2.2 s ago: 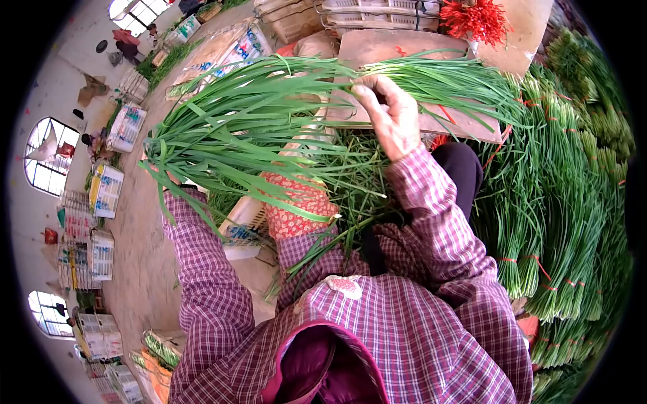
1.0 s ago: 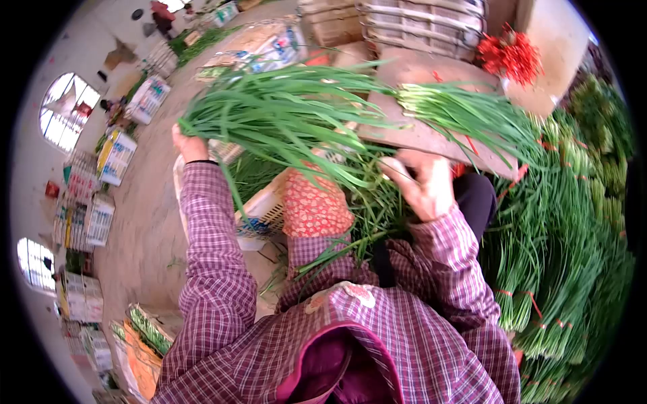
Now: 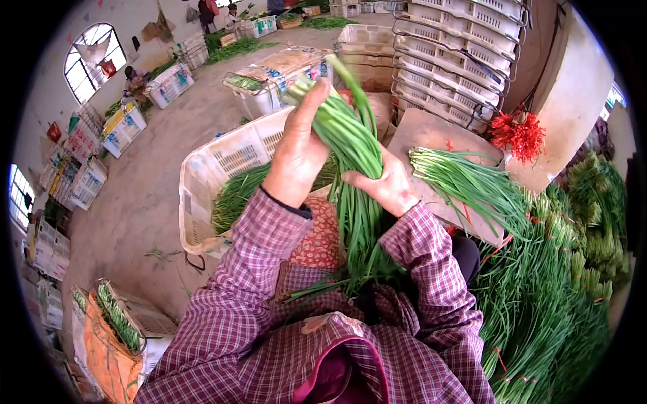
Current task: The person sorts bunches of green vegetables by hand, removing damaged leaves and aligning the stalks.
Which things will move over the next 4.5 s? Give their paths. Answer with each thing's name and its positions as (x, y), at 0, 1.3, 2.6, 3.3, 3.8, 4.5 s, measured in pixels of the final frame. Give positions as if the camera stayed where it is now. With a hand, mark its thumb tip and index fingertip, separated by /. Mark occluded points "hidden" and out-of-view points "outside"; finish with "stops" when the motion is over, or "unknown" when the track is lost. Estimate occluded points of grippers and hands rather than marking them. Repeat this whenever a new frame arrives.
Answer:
large bunch of green garlic chives: (354, 162) (340, 233) (336, 239) (341, 243) (350, 252) (285, 152)
left hand: (313, 86)/(335, 88) (323, 171)/(344, 150) (335, 177)/(351, 166) (341, 187)/(352, 173) (333, 184)/(355, 179) (207, 61)/(213, 52)
right hand: (344, 178)/(352, 146) (346, 188)/(361, 168) (396, 157)/(405, 146) (416, 151)/(418, 143) (321, 173)/(318, 154) (380, 204)/(378, 190)

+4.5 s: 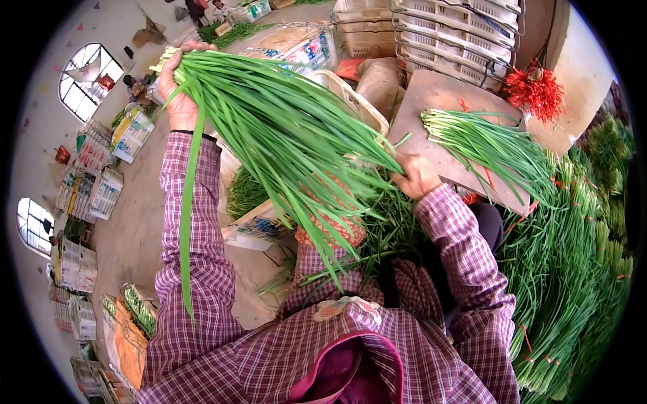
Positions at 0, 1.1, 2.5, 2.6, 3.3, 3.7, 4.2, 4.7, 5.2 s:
large bunch of green garlic chives: (278, 131) (308, 204) (314, 209) (313, 208) (307, 222) (297, 210) (307, 219) (281, 177) (260, 193)
left hand: (177, 56)/(182, 45) (381, 270)/(378, 267) (379, 271)/(373, 269) (380, 270)/(373, 268) (381, 272)/(374, 270) (387, 276)/(393, 268) (386, 276)/(386, 273) (246, 200)/(241, 190) (117, 181)/(110, 164)
right hand: (392, 175)/(389, 159) (400, 204)/(398, 191) (333, 148)/(325, 138) (329, 148)/(322, 139) (262, 193)/(270, 186) (255, 183)/(259, 182) (273, 157)/(273, 150) (406, 146)/(399, 146) (397, 145)/(393, 143)

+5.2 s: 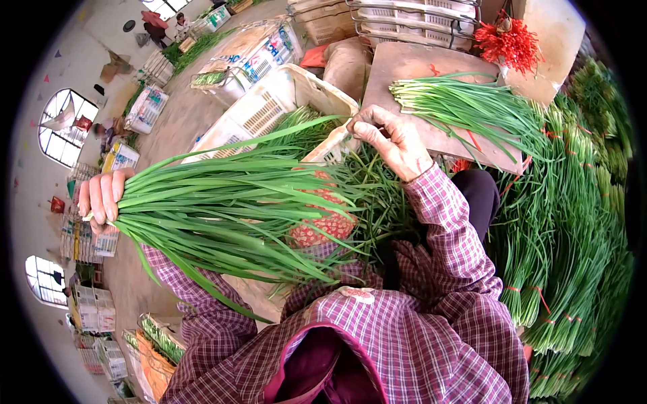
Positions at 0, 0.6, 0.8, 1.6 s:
large bunch of green garlic chives: (227, 207) (235, 201) (233, 202) (237, 194)
left hand: (96, 229)/(87, 215) (103, 205)/(94, 190) (101, 200)/(94, 186) (112, 180)/(108, 169)
right hand: (356, 128)/(353, 126) (337, 132)/(338, 111) (328, 144)/(333, 140) (328, 134)/(337, 125)

